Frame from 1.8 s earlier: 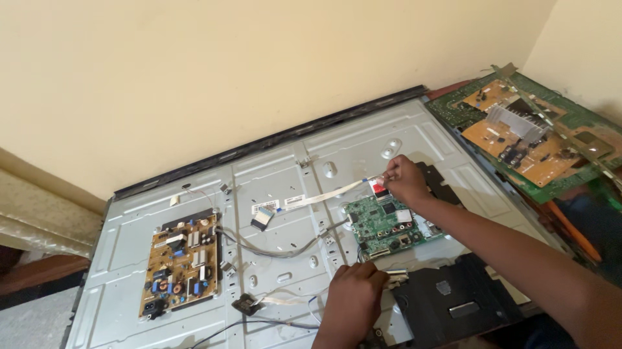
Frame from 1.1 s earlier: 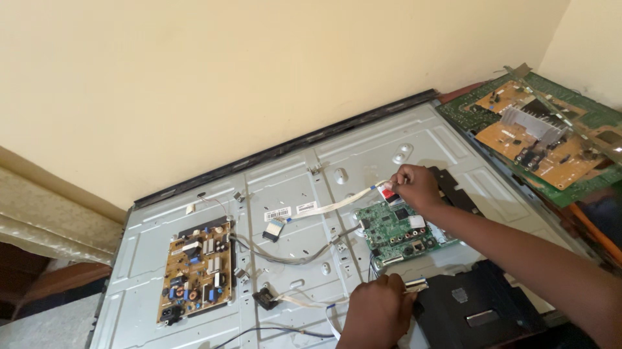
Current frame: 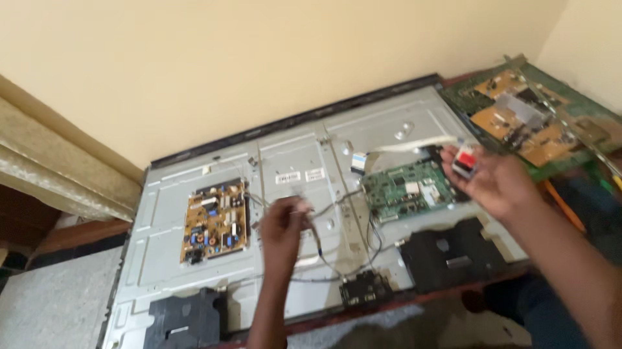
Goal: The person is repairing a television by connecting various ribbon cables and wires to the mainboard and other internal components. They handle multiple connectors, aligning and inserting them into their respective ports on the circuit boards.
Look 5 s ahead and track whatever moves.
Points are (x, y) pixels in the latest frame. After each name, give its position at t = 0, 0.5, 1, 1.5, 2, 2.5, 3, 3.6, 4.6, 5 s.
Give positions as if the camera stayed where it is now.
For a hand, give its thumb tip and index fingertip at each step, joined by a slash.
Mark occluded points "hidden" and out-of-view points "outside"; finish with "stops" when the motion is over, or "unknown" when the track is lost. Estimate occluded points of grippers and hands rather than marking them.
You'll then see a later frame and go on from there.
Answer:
white ribbon cable with red-labelled connector: (413, 144) (380, 213) (423, 176) (404, 206) (339, 213) (373, 209) (409, 177) (349, 190) (346, 183) (343, 180)
white ribbon cable with blue-striped connector: (313, 231) (337, 251) (331, 261) (337, 250) stops
left hand: (307, 210)/(303, 203) (337, 273)/(328, 255) (330, 289)/(326, 288) (390, 265)/(384, 230) (289, 208)/(290, 203) (303, 225)/(301, 223) (320, 237)/(331, 242) (345, 266)/(324, 227) (322, 263)/(308, 236) (323, 266)/(310, 240)
right hand: (473, 154)/(462, 150) (427, 225)/(422, 228) (498, 168)/(479, 174) (456, 206)/(435, 213) (429, 223)/(422, 216) (472, 183)/(470, 178) (433, 240)/(425, 226) (406, 185)/(400, 180) (404, 177)/(399, 170) (404, 175)/(396, 167)

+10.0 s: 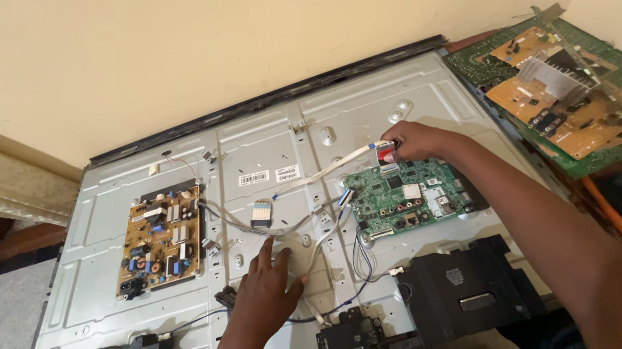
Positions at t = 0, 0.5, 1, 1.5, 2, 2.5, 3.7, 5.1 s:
white ribbon cable with red-labelled connector: (326, 172) (327, 171) (324, 175) (326, 172) (325, 173) (324, 175) (318, 177) (319, 184)
left hand: (301, 282)/(286, 249) (303, 280)/(286, 247) (302, 280)/(286, 246) (303, 280)/(286, 245) (303, 281)/(286, 247) (303, 281)/(286, 247) (300, 286)/(284, 248) (302, 249)/(295, 240)
right hand: (387, 162)/(386, 158) (390, 162)/(389, 159) (389, 163)/(389, 160) (388, 162)/(389, 160) (389, 162)/(391, 164) (392, 166)/(389, 156) (393, 172)/(399, 153) (423, 241)/(417, 222)

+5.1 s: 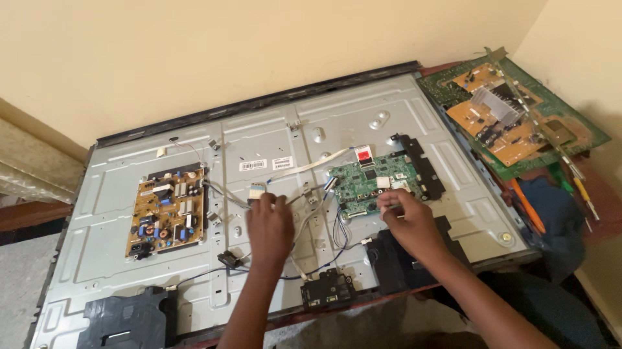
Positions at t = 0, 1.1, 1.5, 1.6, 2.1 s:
white ribbon cable with blue-striped connector: (302, 224) (329, 233) (331, 235) stops
left hand: (291, 213)/(286, 206) (313, 240)/(317, 233) stops
right hand: (385, 211)/(382, 197) (372, 229)/(374, 221) (371, 226)/(370, 222) stops

